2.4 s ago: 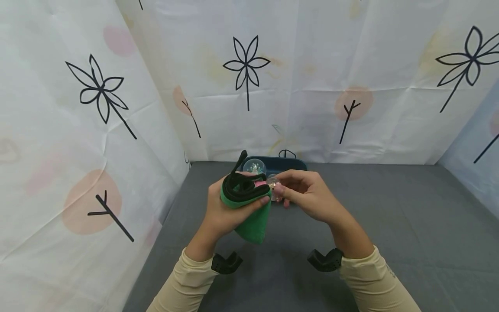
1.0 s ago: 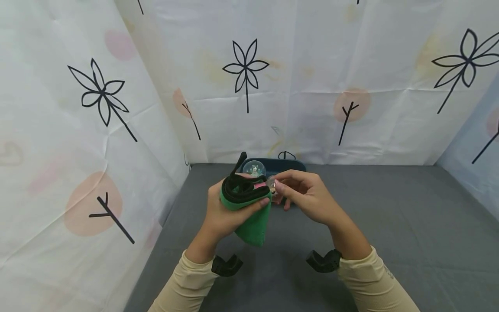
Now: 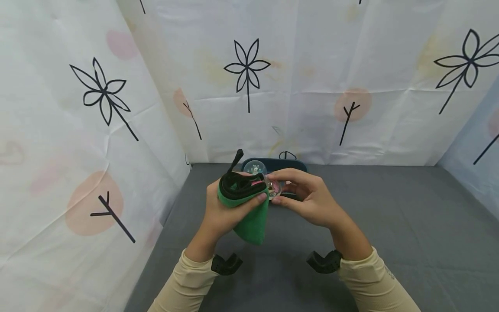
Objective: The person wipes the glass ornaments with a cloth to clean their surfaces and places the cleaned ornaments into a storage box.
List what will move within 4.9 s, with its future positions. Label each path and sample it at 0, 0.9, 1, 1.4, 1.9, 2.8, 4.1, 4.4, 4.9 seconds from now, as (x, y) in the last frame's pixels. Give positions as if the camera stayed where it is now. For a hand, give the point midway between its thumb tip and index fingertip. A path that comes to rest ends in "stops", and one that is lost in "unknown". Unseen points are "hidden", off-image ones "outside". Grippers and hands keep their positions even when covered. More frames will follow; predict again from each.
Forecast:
small glass globe with pink base: (272, 188) (274, 191) (274, 191) (274, 191) (274, 191) (277, 188) (293, 166) stops
right hand: (272, 192) (275, 188) (275, 189) (273, 192) (273, 189) (277, 193) (293, 163) (292, 165) (291, 168)

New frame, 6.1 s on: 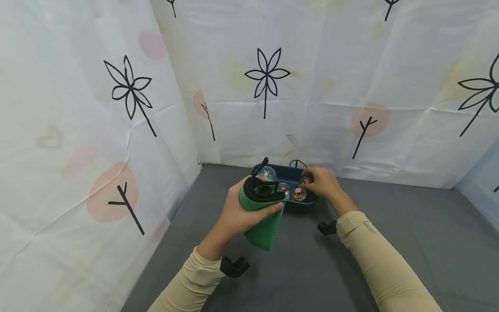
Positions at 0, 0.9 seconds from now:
right hand: (301, 181) (310, 187)

